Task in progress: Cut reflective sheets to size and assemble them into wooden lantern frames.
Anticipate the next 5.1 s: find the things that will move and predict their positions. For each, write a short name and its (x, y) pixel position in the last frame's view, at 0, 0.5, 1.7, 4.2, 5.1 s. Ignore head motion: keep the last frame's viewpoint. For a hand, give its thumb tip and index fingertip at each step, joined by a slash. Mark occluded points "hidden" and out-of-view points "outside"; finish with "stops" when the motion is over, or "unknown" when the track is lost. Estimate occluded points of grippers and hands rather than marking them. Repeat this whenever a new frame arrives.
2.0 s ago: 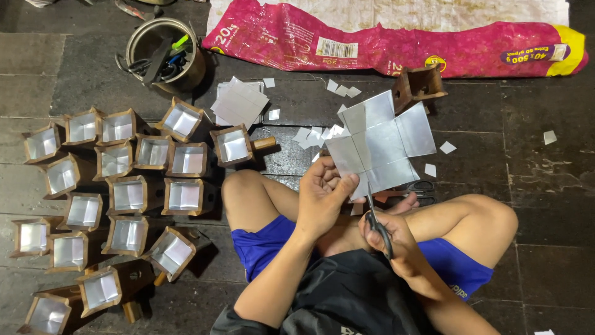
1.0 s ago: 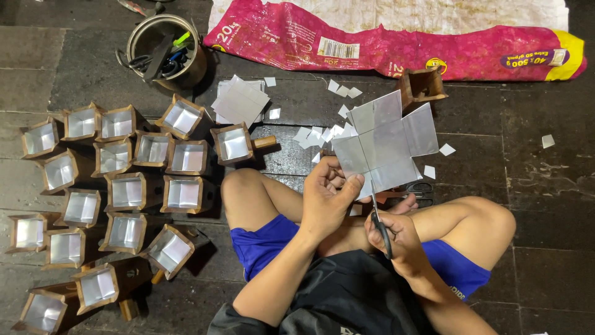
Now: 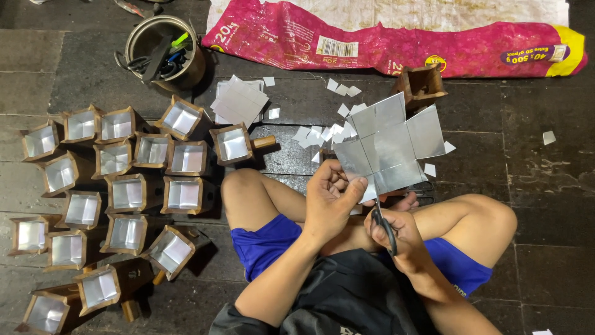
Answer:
cross-shaped reflective sheet: (390, 147) (389, 146) (350, 131) (287, 128) (296, 131)
black-handled scissors: (382, 221) (382, 220) (408, 196) (411, 172) (411, 172)
unlined wooden lantern frame: hidden hidden hidden (271, 125) (345, 150)
left hand: (363, 180)/(351, 175) (362, 180)/(353, 174) (338, 163)/(331, 161) (283, 149)/(279, 147) (288, 151)/(291, 150)
right hand: (372, 226)/(371, 238) (368, 222)/(371, 236) (392, 205)/(404, 207) (285, 183)/(285, 205) (348, 134)/(341, 129)

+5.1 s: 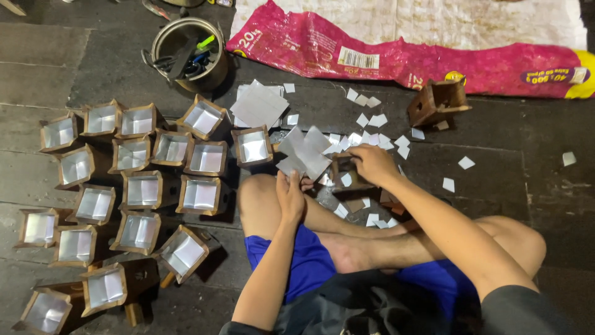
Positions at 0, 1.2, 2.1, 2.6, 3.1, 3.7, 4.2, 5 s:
cross-shaped reflective sheet: (304, 153) (296, 167) (306, 167) (363, 166) (381, 189) (348, 174) (392, 192) (390, 198)
small square wooden block: hidden hidden (345, 197) hidden hidden (382, 203) (392, 201) (389, 200)
unlined wooden lantern frame: (351, 174) (339, 175) (348, 157) (355, 158) (367, 158) stops
left hand: (295, 172)/(297, 171) (294, 179)/(295, 183) (300, 184)/(291, 172) (342, 169)/(335, 173) (349, 186)/(346, 190) (324, 181)/(315, 182) (378, 202)/(366, 192) (378, 202)/(365, 194)
right hand: (355, 159)/(348, 153) (371, 207)/(344, 184) (359, 179)/(359, 173) (342, 202)/(348, 203) (347, 194)/(351, 188) (381, 205)/(384, 194) (396, 210)/(415, 206) (404, 210)/(414, 195)

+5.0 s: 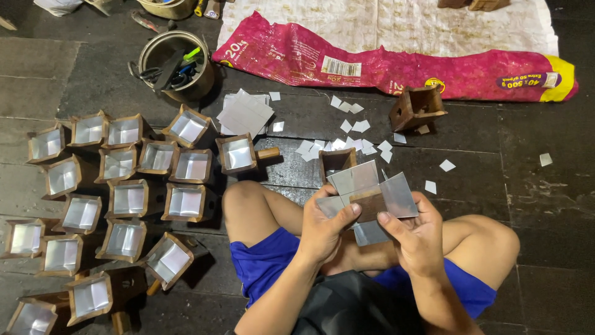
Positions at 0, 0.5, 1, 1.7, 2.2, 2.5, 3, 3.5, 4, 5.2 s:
cross-shaped reflective sheet: (368, 202) (370, 202) (367, 203) (375, 224) (373, 209) (374, 208) (376, 209) (376, 209) (376, 210) (371, 204)
small square wooden block: (368, 205) (370, 206) (371, 206) (376, 221) (369, 204) (370, 203) (373, 205) (373, 206) (372, 205) (368, 198)
left hand: (356, 207)/(344, 199) (358, 208)/(344, 199) (360, 209)/(344, 203) (369, 221)/(363, 187) (364, 210)/(343, 188) (369, 208)/(357, 186) (371, 210)/(358, 187) (373, 212)/(360, 189) (370, 211)/(357, 189) (374, 206)/(358, 188)
right hand: (383, 214)/(393, 199) (387, 212)/(386, 197) (387, 213)/(392, 222) (383, 216)/(386, 204) (379, 215)/(389, 200) (380, 214)/(390, 200) (383, 214)/(392, 202) (383, 215)/(393, 204) (382, 215)/(390, 207) (385, 200)/(386, 204)

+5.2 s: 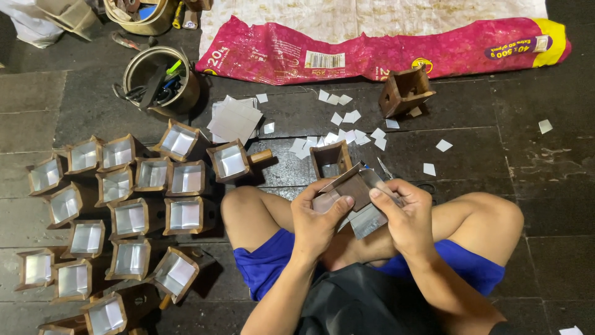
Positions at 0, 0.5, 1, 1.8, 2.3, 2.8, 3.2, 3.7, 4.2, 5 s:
cross-shaped reflective sheet: (358, 197) (356, 213) (364, 202) (367, 203) (366, 204) (365, 203) (358, 205) (361, 205) stops
small square wooden block: (355, 191) (356, 209) (361, 199) stops
left hand: (360, 199)/(343, 182) (353, 208)/(353, 183) (350, 194)/(343, 191) (357, 203)/(350, 186) (359, 204)/(350, 187) (357, 205)/(349, 188) (355, 198)/(348, 183) (347, 199)/(347, 176) (357, 202)/(350, 182) (361, 205)/(355, 186)
right hand: (371, 192)/(373, 196) (367, 203)/(361, 193) (360, 206)/(376, 197) (363, 207)/(377, 200) (362, 206)/(379, 200) (367, 207)/(380, 206) (368, 199)/(370, 195) (370, 201)/(382, 175) (361, 204)/(376, 199) (362, 202)/(376, 203)

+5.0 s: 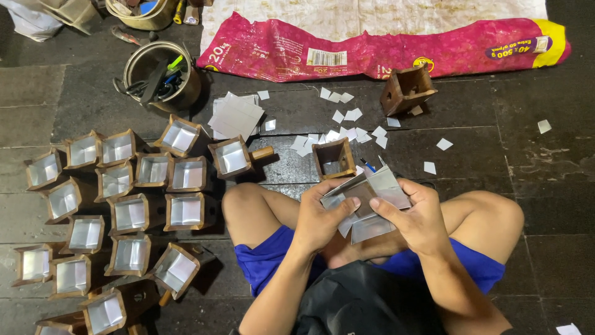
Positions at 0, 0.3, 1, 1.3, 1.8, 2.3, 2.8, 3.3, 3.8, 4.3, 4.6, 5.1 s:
cross-shaped reflective sheet: (364, 201) (364, 201) (366, 201) (365, 201) (364, 201) (365, 207) (359, 206) (358, 207) (350, 203) (357, 195) (364, 199) (364, 192)
left hand: (362, 203)/(355, 184) (361, 202)/(354, 183) (362, 201)/(355, 182) (362, 202)/(354, 181) (362, 202)/(354, 182) (359, 205)/(356, 187) (357, 203)/(352, 184) (354, 201)/(353, 186) (335, 204)/(344, 198) (340, 195)/(348, 186) (344, 199)/(353, 184) (338, 180)/(341, 167)
right hand: (363, 199)/(377, 200) (365, 199)/(377, 199) (366, 202)/(380, 203) (364, 203)/(379, 203) (366, 205)/(378, 203) (370, 201)/(373, 201) (366, 202)/(367, 192) (365, 200)/(369, 200) (361, 205)/(362, 195) (370, 202)/(371, 190) (372, 204)/(374, 190) (375, 191)/(383, 171)

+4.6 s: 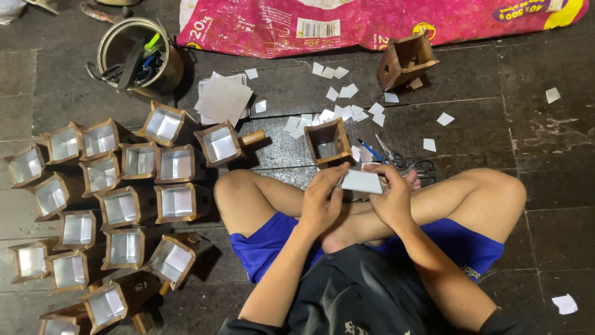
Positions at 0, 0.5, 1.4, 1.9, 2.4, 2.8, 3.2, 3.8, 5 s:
cross-shaped reflective sheet: (361, 182) (359, 176) (348, 184) (349, 184) (342, 188) (346, 194) (341, 200) (335, 198) (345, 171)
left hand: (338, 184)/(347, 169) (332, 164)/(335, 150) (282, 174)/(309, 145) (338, 181)/(319, 141) (320, 183)/(334, 168) (324, 183)/(340, 175) (316, 206)/(333, 183) (313, 192)/(329, 181) (321, 165)/(315, 159)
right hand: (369, 186)/(371, 173) (371, 175)/(380, 153) (373, 170)/(376, 177) (371, 174)/(373, 181) (366, 191)/(364, 190) (366, 204)/(364, 198) (354, 215)/(355, 197) (356, 203)/(351, 197) (393, 228)/(388, 182)

